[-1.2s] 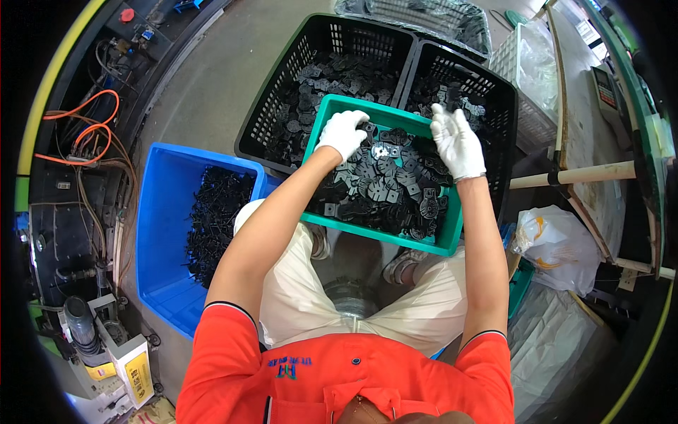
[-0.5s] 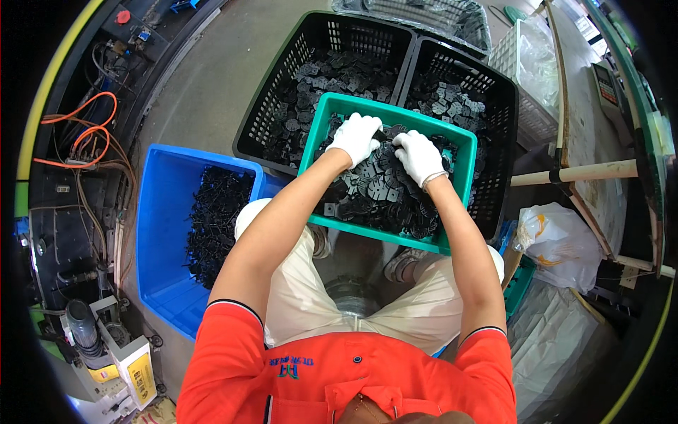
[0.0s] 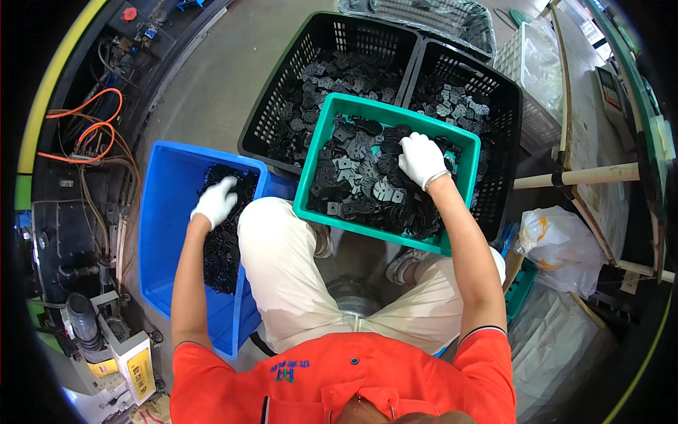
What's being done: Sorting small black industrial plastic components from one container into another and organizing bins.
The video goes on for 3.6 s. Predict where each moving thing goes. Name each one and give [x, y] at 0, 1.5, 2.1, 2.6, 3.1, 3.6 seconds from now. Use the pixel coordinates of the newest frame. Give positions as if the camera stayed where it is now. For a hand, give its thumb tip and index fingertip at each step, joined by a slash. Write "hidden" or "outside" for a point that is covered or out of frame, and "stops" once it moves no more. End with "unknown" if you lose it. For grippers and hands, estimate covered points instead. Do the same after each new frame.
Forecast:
left hand: [237, 195]/[237, 181] [367, 132]/[370, 123] [378, 133]/[384, 128] [373, 109]/[371, 100] [389, 136]/[394, 120] [387, 122]/[390, 121]
right hand: [406, 155]/[408, 150] [439, 122]/[429, 123] [410, 138]/[407, 132] [411, 152]/[411, 137] [411, 136]/[410, 132] [410, 128]/[408, 135]

